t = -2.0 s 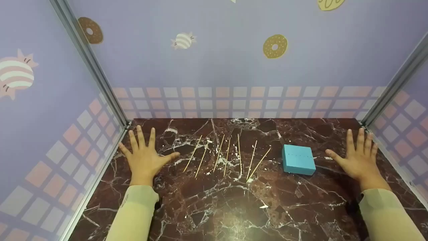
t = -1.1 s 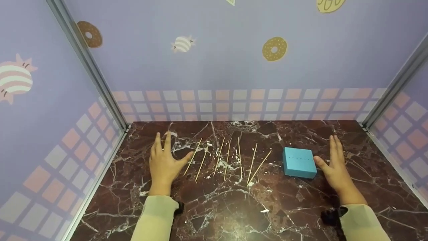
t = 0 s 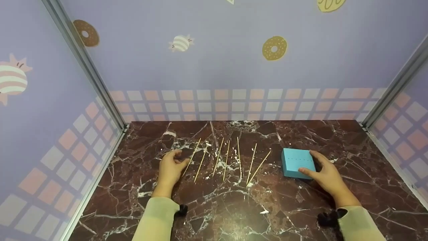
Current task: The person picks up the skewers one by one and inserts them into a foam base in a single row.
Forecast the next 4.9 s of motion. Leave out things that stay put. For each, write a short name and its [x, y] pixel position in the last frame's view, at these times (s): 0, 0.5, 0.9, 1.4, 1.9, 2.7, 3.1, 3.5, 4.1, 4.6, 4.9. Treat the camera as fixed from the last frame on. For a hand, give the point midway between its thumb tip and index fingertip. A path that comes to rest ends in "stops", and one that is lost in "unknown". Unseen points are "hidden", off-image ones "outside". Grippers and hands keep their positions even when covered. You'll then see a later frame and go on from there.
thin bamboo skewer: [191, 157] [191, 157] [192, 156] [191, 156] [191, 153] [220, 135] [239, 132] [252, 133] [269, 136] [288, 140] [296, 140]
left hand: [184, 152] [188, 153] [188, 153] [188, 157] [189, 154] [217, 140] [236, 138] [249, 137] [267, 138] [285, 141] [293, 141]

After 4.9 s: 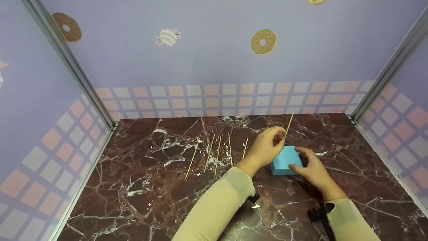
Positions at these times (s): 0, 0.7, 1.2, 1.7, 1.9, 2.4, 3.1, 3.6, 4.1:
thin bamboo skewer: [286, 135] [298, 132] [306, 134] [306, 136] [305, 137] stops
left hand: [283, 135] [296, 132] [303, 134] [302, 136] [301, 137] [301, 141] [300, 142] [295, 141] [264, 138]

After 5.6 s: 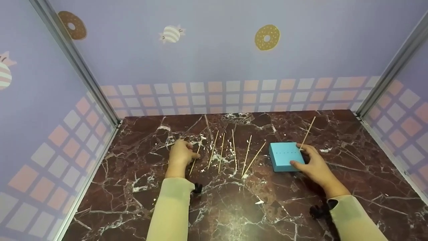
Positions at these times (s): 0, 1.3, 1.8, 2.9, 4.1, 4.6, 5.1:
thin bamboo skewer: [195, 157] [197, 148] [202, 142] [246, 123] [294, 131] [296, 134] [299, 135]
left hand: [194, 149] [195, 150] [200, 143] [244, 127] [292, 129] [294, 132] [297, 134]

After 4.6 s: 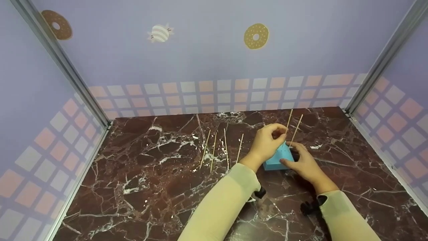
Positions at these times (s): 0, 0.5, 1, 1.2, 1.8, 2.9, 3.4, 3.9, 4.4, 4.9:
left hand: [284, 130] [287, 131] [288, 131] [288, 131] [288, 134] [287, 137] [287, 138] [271, 134] [244, 132] [216, 129]

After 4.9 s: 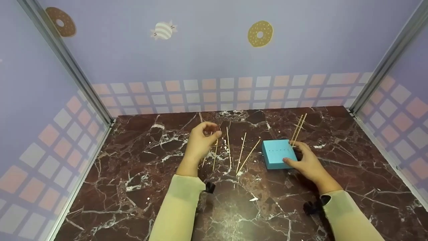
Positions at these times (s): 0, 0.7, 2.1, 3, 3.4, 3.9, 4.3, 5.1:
thin bamboo skewer: [204, 161] [207, 147] [205, 132] [219, 121] [237, 116] [255, 113] [270, 115] [281, 123]
left hand: [218, 127] [207, 144] [204, 130] [219, 121] [234, 116] [252, 112] [266, 114] [279, 120]

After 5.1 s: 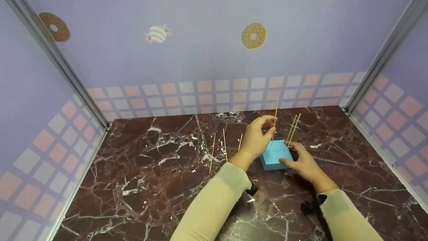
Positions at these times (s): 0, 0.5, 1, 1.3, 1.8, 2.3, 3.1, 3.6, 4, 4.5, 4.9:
thin bamboo skewer: [275, 123] [282, 127] [283, 127] [284, 127] [285, 129] [286, 132] stops
left hand: [274, 121] [281, 125] [282, 126] [283, 126] [284, 129] [284, 132] [284, 134] [283, 136] [273, 139] [241, 132] [224, 126]

